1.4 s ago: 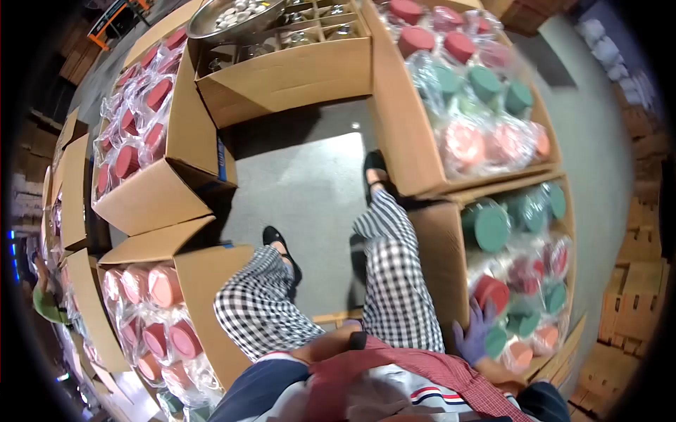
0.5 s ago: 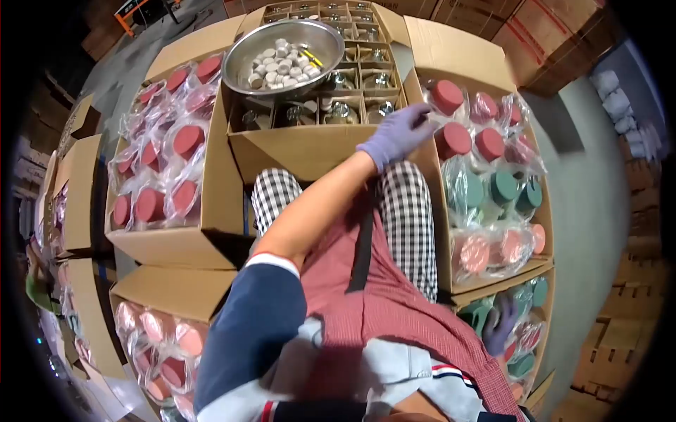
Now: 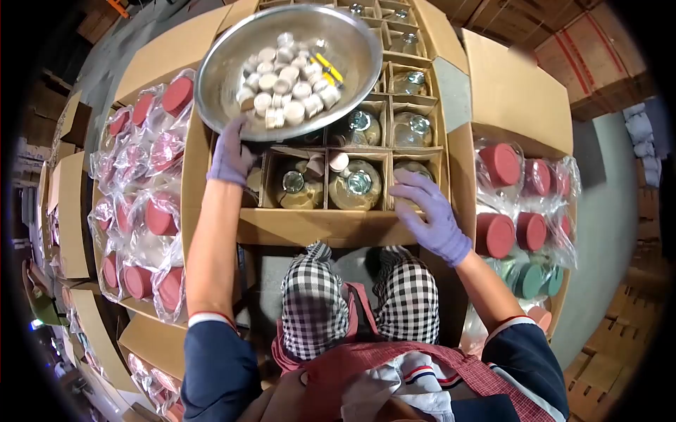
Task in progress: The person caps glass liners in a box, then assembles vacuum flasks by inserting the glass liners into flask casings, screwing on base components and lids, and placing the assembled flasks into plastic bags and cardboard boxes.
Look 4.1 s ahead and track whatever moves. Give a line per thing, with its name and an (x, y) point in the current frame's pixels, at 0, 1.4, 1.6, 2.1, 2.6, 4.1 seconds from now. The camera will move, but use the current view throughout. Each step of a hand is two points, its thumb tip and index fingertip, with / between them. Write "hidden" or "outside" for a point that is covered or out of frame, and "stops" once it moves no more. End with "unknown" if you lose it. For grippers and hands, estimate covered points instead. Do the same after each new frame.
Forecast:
steel bowl of white caps: (288, 72) (370, 24) stops
white liner cap: hidden hidden (266, 61) (258, 69) (249, 78) (249, 78)
left hand: (250, 122)/(257, 111) (270, 78)/(275, 62) (274, 65)/(262, 54) (260, 70)/(244, 66) (273, 122)/(287, 107) (285, 145)/(270, 132)
right hand: (400, 209)/(396, 190) (316, 82)/(329, 79) (313, 91)/(334, 82) (343, 117)/(356, 105) (328, 123)/(331, 104) (392, 109)/(399, 106)

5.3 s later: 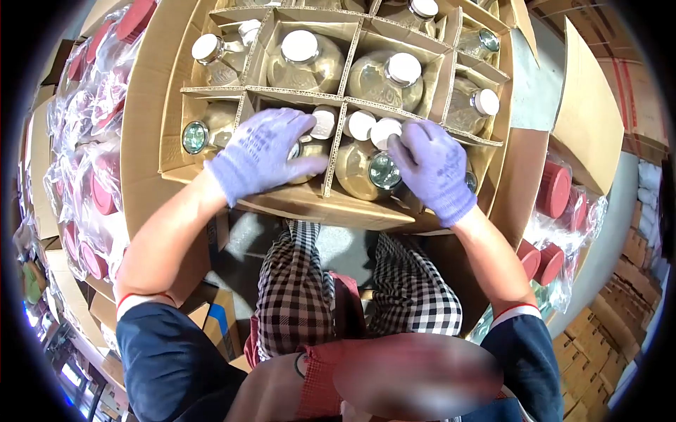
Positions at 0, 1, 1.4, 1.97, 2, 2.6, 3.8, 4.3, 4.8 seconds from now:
green flask casing: hidden hidden hidden hidden hidden hidden (482, 371) (482, 371) (490, 393)
clear plastic bag: hidden hidden hidden hidden hidden hidden (478, 370) (478, 370) (485, 392)
white liner cap: (321, 123) (263, 146) stops
white liner cap: (360, 126) (379, 142) (386, 150) (365, 158) stops
white liner cap: hidden (194, 137) (170, 133) stops
left hand: (314, 154)/(313, 115) (177, 128)/(184, 113) (213, 61)/(218, 35) outside (454, 16)/outside (493, 44)/(512, 21) (248, 320)/(222, 282) (233, 327)/(212, 289) (230, 314)/(207, 283)
right hand: (392, 140)/(405, 136) (359, 161)/(367, 119) (385, 164)/(395, 125) (453, 182)/(455, 166) (456, 176)/(457, 162) (466, 136)/(457, 142) (443, 357)/(454, 355) (470, 387)/(471, 383) (468, 402)/(470, 397)

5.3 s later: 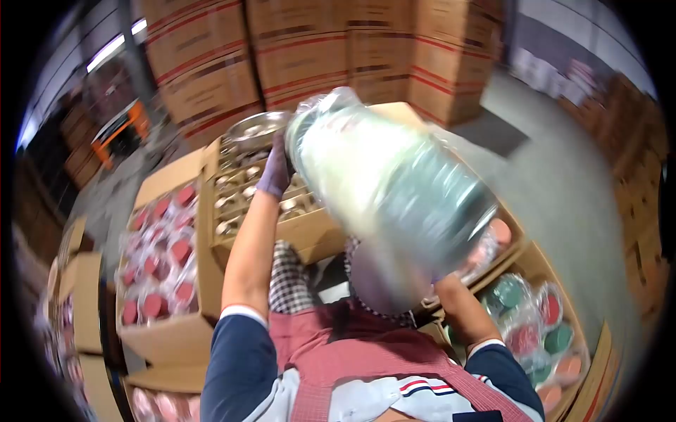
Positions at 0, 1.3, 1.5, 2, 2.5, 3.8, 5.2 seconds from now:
green flask casing: (386, 185) (217, 226) (240, 207) (233, 188) (287, 199) (267, 196) (267, 196)
dark green flask base: (303, 137) (240, 189) (273, 171) (267, 171) (266, 171) (289, 186) (284, 178)
glass flask liner: (233, 215) (233, 215) (233, 215) (233, 215) (233, 215) (254, 216) (275, 195)
clear plastic bag: (380, 179) (255, 296) stops
left hand: (280, 132)/(302, 129) (223, 182)/(222, 178) (252, 168)/(255, 156) (256, 159)/(259, 148) (238, 151)/(243, 143) (260, 210)/(253, 203) (251, 153)/(257, 148)
right hand: (415, 234)/(420, 218) (243, 177)/(248, 178) (279, 153)/(271, 164) (292, 152)/(291, 159) (318, 160)/(320, 164) (305, 171)/(309, 170) (281, 194)/(276, 182)

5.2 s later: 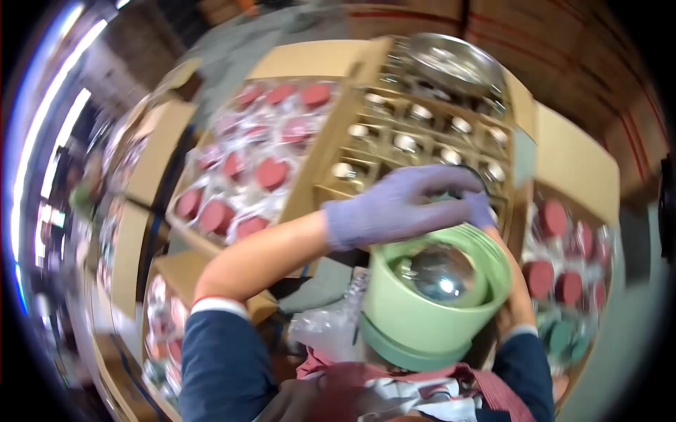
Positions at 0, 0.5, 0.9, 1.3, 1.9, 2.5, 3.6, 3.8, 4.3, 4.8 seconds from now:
green flask casing: (425, 308) (425, 308) (425, 308) (426, 346) (414, 365) (370, 378) (395, 368) (413, 342) (416, 341) (419, 339)
dark green flask base: (465, 179) (576, 167) (430, 174) (463, 267) (460, 262) (469, 295) (492, 282) (486, 256) (484, 266) (464, 262)
left hand: (461, 215)/(475, 185) (504, 336)/(577, 275) (407, 391)/(484, 206) (437, 331)/(477, 282) (394, 260)/(441, 223) (383, 353)/(402, 330) (380, 361)/(395, 309) (409, 246)/(427, 225) (378, 272)/(407, 237) (389, 240)/(423, 216)
right hand: (448, 198)/(452, 175) (581, 210)/(558, 180) (575, 235)/(533, 207) (522, 231)/(476, 234) (558, 273)/(540, 240) (493, 347)/(477, 321) (576, 289)/(518, 252) (581, 311)/(521, 249) (546, 303)/(506, 258) (600, 334)/(497, 275)

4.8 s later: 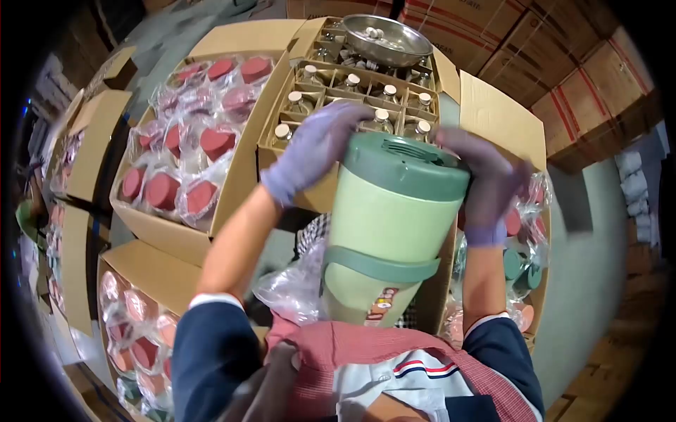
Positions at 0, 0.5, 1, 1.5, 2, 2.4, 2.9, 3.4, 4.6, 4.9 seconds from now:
green flask casing: (386, 237) (379, 252) (403, 332) (416, 281) (390, 240) (390, 240) (390, 240) (390, 240) (353, 208) (334, 196)
dark green flask base: (407, 164) (412, 175) (449, 206) (486, 241) (416, 169) (416, 169) (416, 169) (416, 169) hidden hidden
clear plastic bag: (293, 288) (293, 288) (293, 288) (326, 245) (359, 110) (438, 104) (446, 89) (404, 165) (362, 215) (345, 192)
left hand: (352, 119)/(371, 113) (385, 155)/(402, 140) (453, 377)/(457, 345) (330, 177)/(340, 168) (301, 56)/(305, 41) (347, 82)/(344, 78) (405, 42)/(404, 29) (346, 174)/(353, 144) (242, 352)/(200, 315) (206, 213)/(194, 196)
right hand: (537, 153)/(439, 134) (451, 168)/(415, 168) (495, 298)/(498, 285) (489, 238)/(480, 212) (422, 75)/(418, 83) (464, 67)/(456, 85) (457, 79)/(460, 52) (473, 233)/(463, 210) (360, 252)/(362, 235) (347, 244)/(344, 242)

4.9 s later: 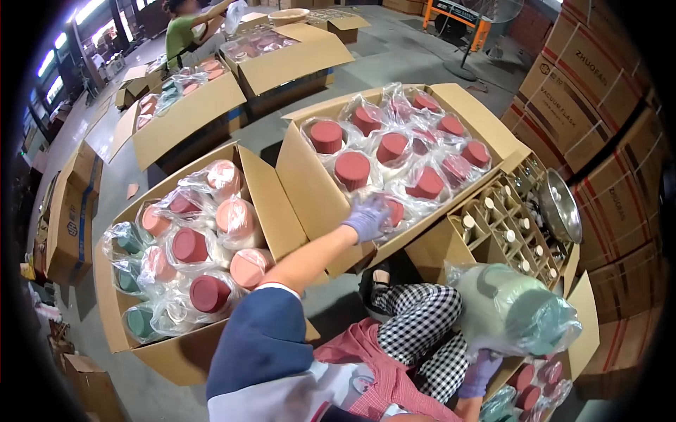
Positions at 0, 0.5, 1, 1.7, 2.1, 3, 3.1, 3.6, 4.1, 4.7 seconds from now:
green flask casing: (512, 311) (528, 295) (415, 170) (379, 211) stops
clear plastic bag: (518, 313) (535, 300) (417, 168) (381, 213) stops
pink flask with red lid: (388, 212) (405, 153) (281, 148) (353, 141) (532, 301) (491, 365) (487, 385) (489, 379) (489, 353) (535, 320)
clear plastic bag: (384, 213) (399, 138) (255, 136) (349, 127) (560, 283) (539, 338) (558, 361) (590, 352) (445, 349) hidden
left hand: (388, 230)/(389, 208) (371, 106)/(382, 109) (215, 52)/(243, 46) (313, 44)/(340, 45) (561, 249)/(571, 247) (589, 300)/(586, 292) (591, 352)/(599, 325) (600, 287)/(603, 264) (439, 387)/(459, 373) (567, 294)/(575, 287)
right hand: (484, 342)/(485, 340) (506, 348)/(510, 338) (444, 208)/(439, 203) (430, 189)/(429, 177) (487, 266)/(455, 259) (584, 339)/(587, 322) (620, 340)/(620, 325) (605, 360)/(610, 338) (565, 317)/(548, 311) (571, 289)/(552, 277)

